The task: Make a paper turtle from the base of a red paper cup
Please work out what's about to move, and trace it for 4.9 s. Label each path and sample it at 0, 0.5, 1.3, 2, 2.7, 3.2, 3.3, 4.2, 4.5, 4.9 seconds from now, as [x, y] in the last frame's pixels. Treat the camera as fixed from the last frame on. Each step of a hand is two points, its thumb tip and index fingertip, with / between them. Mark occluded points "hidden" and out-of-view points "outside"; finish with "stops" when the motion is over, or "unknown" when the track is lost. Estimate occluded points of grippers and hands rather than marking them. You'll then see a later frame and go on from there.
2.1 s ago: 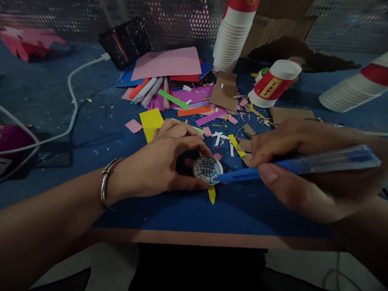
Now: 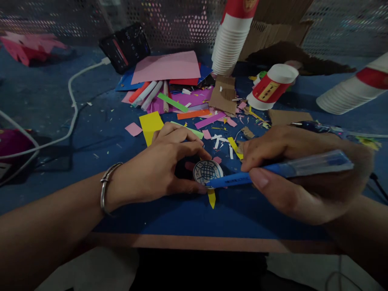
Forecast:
paper turtle with patterned shell: [207, 173] [208, 173] [208, 169] [211, 146] [209, 141] [175, 111] [176, 113] [197, 122] [197, 123] [199, 128]
blue marker pen: [275, 172] [267, 168] [318, 118] [249, 116] [248, 115] [213, 125] [210, 127] hidden hidden hidden
left hand: [209, 193]/[209, 166] [212, 195]/[209, 165] [207, 183]/[207, 155] [210, 159]/[215, 130] [209, 143]/[191, 108] [177, 109]/[156, 97] [178, 111]/[157, 99] [201, 124]/[177, 102] [202, 126]/[180, 107] [204, 127]/[181, 107]
right hand: [250, 168]/[250, 180] [244, 166]/[247, 177] [281, 121]/[277, 109] [225, 140]/[223, 120] [224, 138]/[223, 119] [226, 145]/[207, 137] [223, 147]/[207, 139] [218, 140]/[220, 152] stops

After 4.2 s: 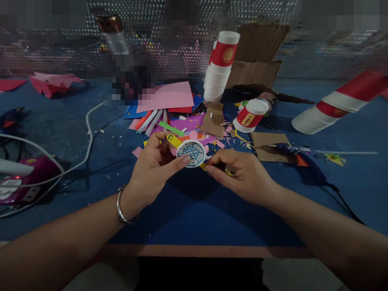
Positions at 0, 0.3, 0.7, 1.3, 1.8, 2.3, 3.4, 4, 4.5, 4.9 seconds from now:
paper turtle with patterned shell: [191, 154] [191, 154] [193, 157] [191, 156] [188, 155] [188, 155] [187, 153] [188, 148] [272, 72] [258, 89]
large brown cardboard sheet: [267, 93] [267, 93] [267, 93] [267, 93] [267, 93] [260, 89] hidden [266, 61] stops
right hand: [206, 167]/[209, 175] [206, 168]/[210, 175] [206, 168]/[211, 176] [206, 167]/[208, 173] [229, 140]/[227, 144] [264, 88]/[265, 82] unknown

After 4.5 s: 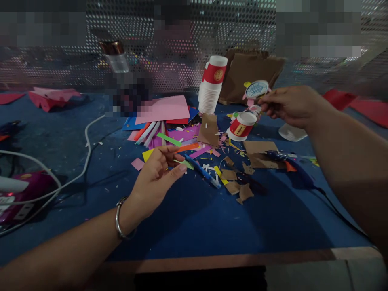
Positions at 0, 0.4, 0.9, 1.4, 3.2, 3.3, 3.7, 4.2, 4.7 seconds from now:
paper turtle with patterned shell: [257, 90] [247, 103] stops
red and white paper cup: [242, 125] [240, 126] [243, 126] [209, 176] [135, 118] [151, 123] [185, 154] [194, 155] [206, 155]
small dark scissors: [251, 182] [251, 182] [251, 182] [251, 182] [251, 182] [251, 182] [246, 178] [250, 151] [241, 144]
left hand: [187, 163]/[178, 151] [187, 164]/[179, 152] [187, 166]/[178, 152] [211, 179]/[205, 153] [128, 97]/[135, 106] [149, 106]/[153, 111] [191, 147]/[185, 140] [198, 165]/[181, 139] [205, 176]/[189, 147]
right hand: [261, 101]/[259, 106] [247, 119]/[251, 117] [248, 130]/[253, 131] [223, 174]/[228, 177] [250, 164]/[252, 166] unknown

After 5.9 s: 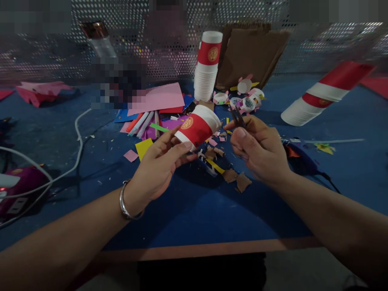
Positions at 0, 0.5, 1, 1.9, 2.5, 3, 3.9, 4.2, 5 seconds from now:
small dark scissors: [239, 124] [215, 149] [211, 151] [212, 149] [213, 149] [213, 149] [215, 148] [216, 149] [213, 148]
left hand: [196, 143]/[192, 131] [200, 144]/[189, 119] [201, 146]/[187, 117] [202, 145]/[181, 124] [200, 147]/[178, 130] [200, 150]/[177, 132] [201, 149]/[176, 132] [203, 150]/[180, 134] [198, 150]/[179, 134]
right hand: [232, 128]/[226, 131] [213, 147]/[210, 160] [208, 150]/[214, 165] [209, 148]/[214, 160] [210, 150]/[214, 164] [209, 151]/[214, 165] [209, 150]/[214, 163] [211, 150]/[215, 164] [207, 150]/[213, 165]

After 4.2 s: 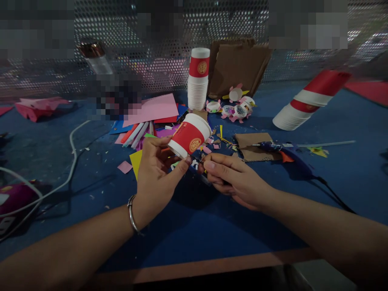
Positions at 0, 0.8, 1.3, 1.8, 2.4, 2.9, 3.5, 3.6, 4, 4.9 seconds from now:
red and white paper cup: [190, 137] [187, 135] [189, 137] [200, 138] [200, 142] [202, 142] [201, 141] [202, 142] [203, 140] [203, 139]
left hand: [195, 160]/[171, 144] [191, 160]/[171, 145] [195, 163]/[174, 147] [198, 159]/[179, 145] [200, 159]/[180, 151] [201, 159]/[185, 153] [200, 163]/[188, 153] [199, 164]/[188, 154] [202, 162]/[183, 151] [194, 150]/[196, 142]
right hand: [200, 161]/[208, 173] [197, 160]/[205, 174] [197, 159]/[205, 174] [201, 152]/[206, 168] stops

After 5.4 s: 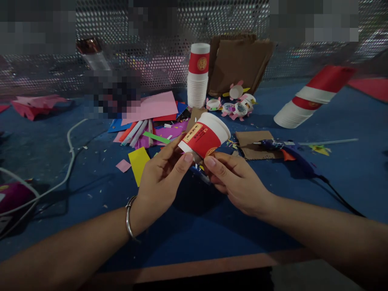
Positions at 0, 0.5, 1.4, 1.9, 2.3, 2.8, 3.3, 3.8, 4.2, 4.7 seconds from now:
left hand: [194, 151]/[190, 134] [192, 151]/[185, 131] [200, 160]/[192, 137] [200, 156]/[195, 138] [202, 155]/[199, 141] [205, 157]/[200, 140] [204, 159]/[192, 132] [199, 171]/[198, 136] [195, 148]/[195, 138] [196, 155]/[195, 136]

